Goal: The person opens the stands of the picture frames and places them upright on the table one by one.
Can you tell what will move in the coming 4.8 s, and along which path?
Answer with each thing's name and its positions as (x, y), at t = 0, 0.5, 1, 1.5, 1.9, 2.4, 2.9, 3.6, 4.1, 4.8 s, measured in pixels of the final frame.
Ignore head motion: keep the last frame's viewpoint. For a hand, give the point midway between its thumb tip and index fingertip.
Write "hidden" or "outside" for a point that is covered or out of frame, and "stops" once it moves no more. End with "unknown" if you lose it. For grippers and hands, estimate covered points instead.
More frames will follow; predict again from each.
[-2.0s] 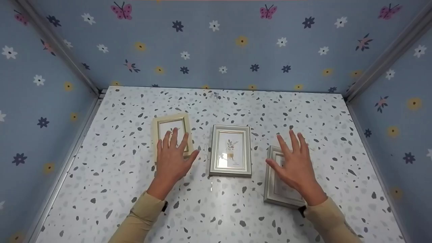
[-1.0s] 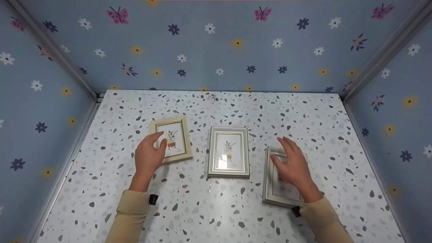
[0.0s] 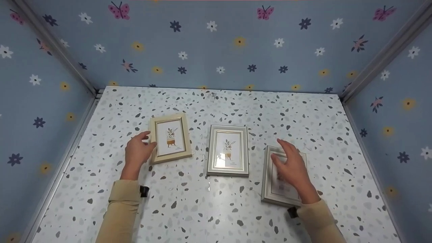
cream picture frame with plant print: (171, 137) (171, 137) (171, 137) (170, 137) (170, 137) (170, 137) (170, 137) (171, 138) (172, 135) (177, 130)
left hand: (148, 133) (149, 135) (151, 135) (148, 133) (148, 133) (147, 130) (146, 131) (146, 130) (146, 128) (150, 123)
right hand: (270, 144) (268, 146) (268, 147) (268, 146) (269, 147) (264, 150) stops

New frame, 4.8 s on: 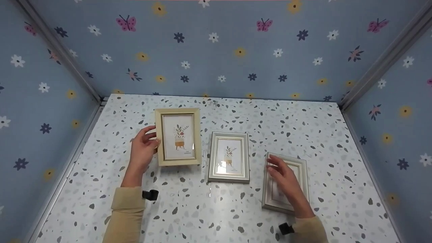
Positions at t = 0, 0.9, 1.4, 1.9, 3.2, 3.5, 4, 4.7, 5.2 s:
cream picture frame with plant print: (179, 136) (190, 137) (196, 140) (200, 146) (206, 154) (207, 155) (207, 158) stops
left hand: (153, 130) (163, 129) (171, 131) (177, 134) (191, 136) (193, 136) (196, 137) stops
right hand: (264, 158) (258, 159) (256, 160) (253, 160) (235, 159) (229, 159) (218, 160) (210, 163) (208, 164)

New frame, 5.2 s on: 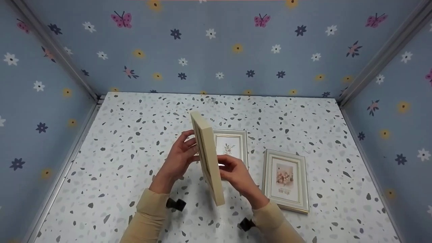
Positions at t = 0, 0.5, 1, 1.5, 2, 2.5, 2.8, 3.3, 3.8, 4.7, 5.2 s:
cream picture frame with plant print: (207, 157) (207, 158) (207, 159) (207, 159) (208, 158) (210, 158) (209, 156) (204, 154) (203, 153) (201, 148) (197, 144)
left hand: (195, 136) (195, 137) (194, 137) (193, 138) (193, 139) (192, 139) (191, 138) (185, 140) (179, 142) (173, 141) (170, 138)
right hand: (206, 161) (208, 160) (211, 160) (217, 158) (219, 158) (218, 156) (220, 154) (227, 151) (224, 149) (220, 142) (215, 135)

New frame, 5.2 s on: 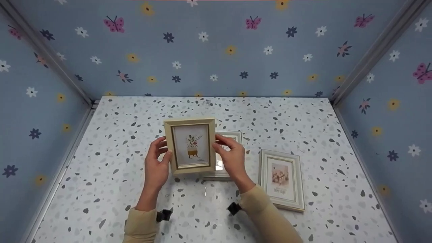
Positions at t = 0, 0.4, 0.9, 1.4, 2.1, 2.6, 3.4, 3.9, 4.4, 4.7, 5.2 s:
cream picture frame with plant print: (192, 146) (191, 144) (181, 142) (176, 140) (173, 135) stops
left hand: (165, 141) (165, 139) (157, 138) (154, 136) (152, 132) (154, 131) (148, 136) (149, 140) (168, 144) (178, 148) (195, 151)
right hand: (209, 136) (208, 134) (198, 133) (191, 135) (189, 133) (187, 135) (198, 136) (206, 137) (220, 138) (229, 139) (237, 144)

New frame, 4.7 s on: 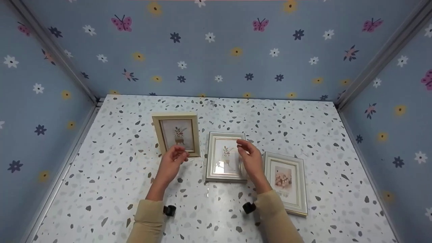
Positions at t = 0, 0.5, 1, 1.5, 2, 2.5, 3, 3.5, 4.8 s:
left hand: (181, 148) (199, 151) (205, 150) (205, 151) (205, 150) (203, 151) (201, 149) (205, 151) (205, 147)
right hand: (233, 141) (240, 146) (244, 150) (241, 151) (242, 151) stops

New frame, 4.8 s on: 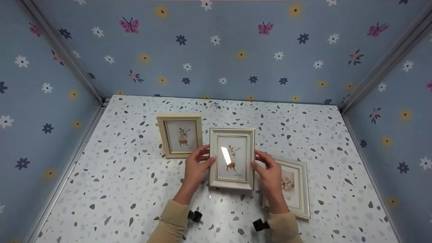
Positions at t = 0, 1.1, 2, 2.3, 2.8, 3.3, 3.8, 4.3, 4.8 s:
silver picture frame with plant print: (232, 159) (226, 159) (224, 162) (224, 163) (223, 165) (221, 168) (221, 170) (224, 172) (225, 172)
right hand: (248, 153) (250, 153) (230, 163) (224, 166) (224, 166) (227, 168) stops

